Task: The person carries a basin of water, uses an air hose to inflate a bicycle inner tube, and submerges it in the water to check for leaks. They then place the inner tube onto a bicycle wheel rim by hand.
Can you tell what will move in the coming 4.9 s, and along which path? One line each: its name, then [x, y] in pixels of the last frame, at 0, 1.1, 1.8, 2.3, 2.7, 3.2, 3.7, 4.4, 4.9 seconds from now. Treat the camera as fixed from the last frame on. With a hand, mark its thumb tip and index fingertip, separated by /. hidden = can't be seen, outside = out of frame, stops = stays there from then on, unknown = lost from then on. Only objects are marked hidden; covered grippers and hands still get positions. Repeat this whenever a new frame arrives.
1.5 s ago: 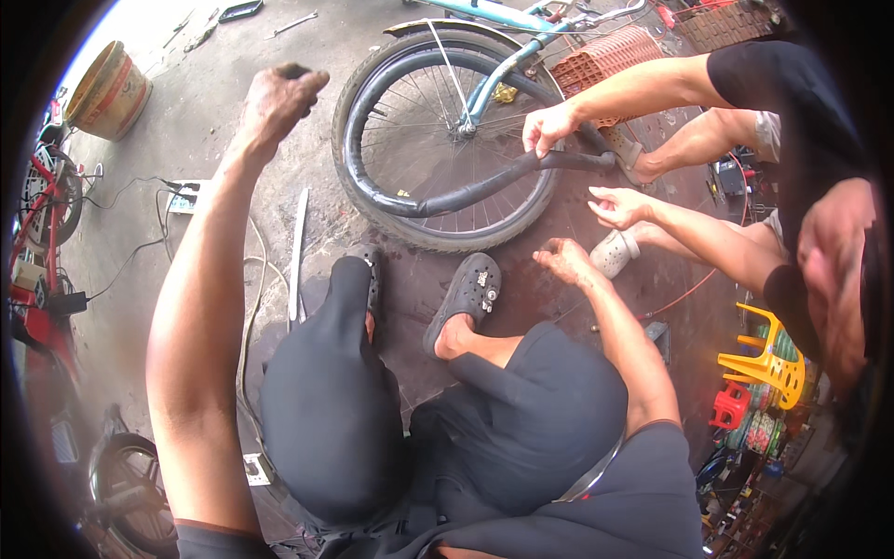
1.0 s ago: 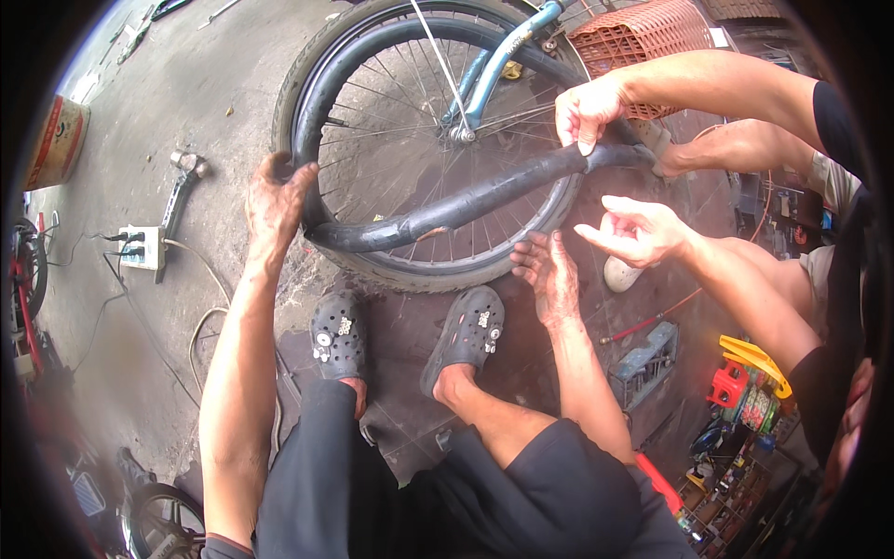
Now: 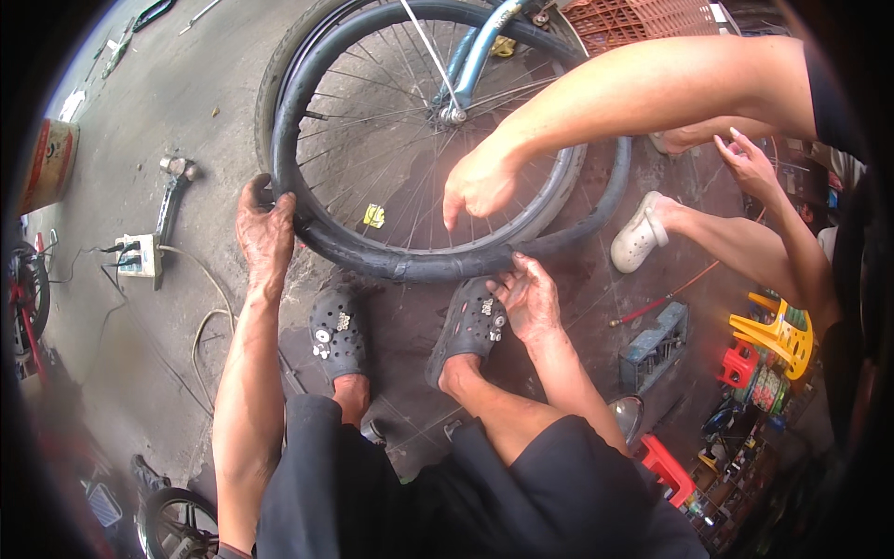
black bicycle inner tube: [426, 267] [388, 276] [399, 276] [417, 275] [426, 267] [429, 246] [432, 263] [447, 237] [447, 237]
worn gray bicycle tire: [265, 119] [265, 119] [265, 119] [265, 119] [265, 119] [265, 119] [265, 119] [265, 119] [463, 269]
left hand: [289, 193]/[272, 177] [246, 175]/[239, 168] [287, 109]/[267, 102] [279, 162]/[255, 173] [276, 153]/[252, 171] [275, 145]/[247, 157] [276, 145]/[255, 150] [402, 258]/[410, 233] [438, 294]/[443, 269]
right hand: [524, 256]/[512, 249] [469, 262]/[474, 267] [482, 249]/[483, 255] [524, 229]/[525, 235] [537, 229]/[534, 236] [552, 219]/[557, 226] [528, 234]/[542, 238] [487, 270]/[487, 246] [490, 266]/[488, 260]

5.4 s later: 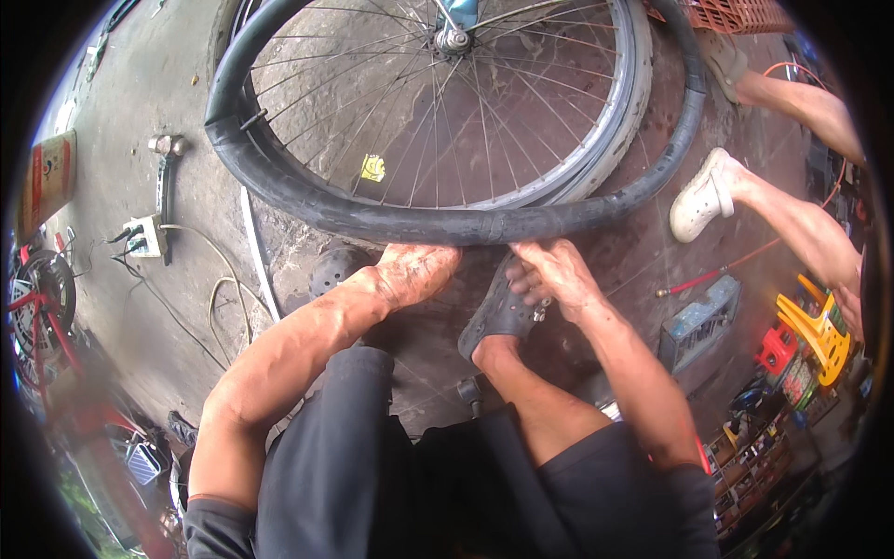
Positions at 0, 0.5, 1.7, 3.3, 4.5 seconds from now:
black bicycle inner tube: [447, 226] [442, 309] stops
worn gray bicycle tire: [566, 193] [485, 233] [502, 240] [498, 240] [507, 234]
left hand: [442, 257]/[453, 245] [436, 258]/[439, 248] [474, 295]/[497, 246] [477, 292]/[495, 255] [486, 296]/[517, 244]
right hand: [519, 251]/[517, 260] [510, 230]/[517, 263] [515, 231]/[503, 236] [544, 266]/[536, 255] [537, 307]/[541, 314]

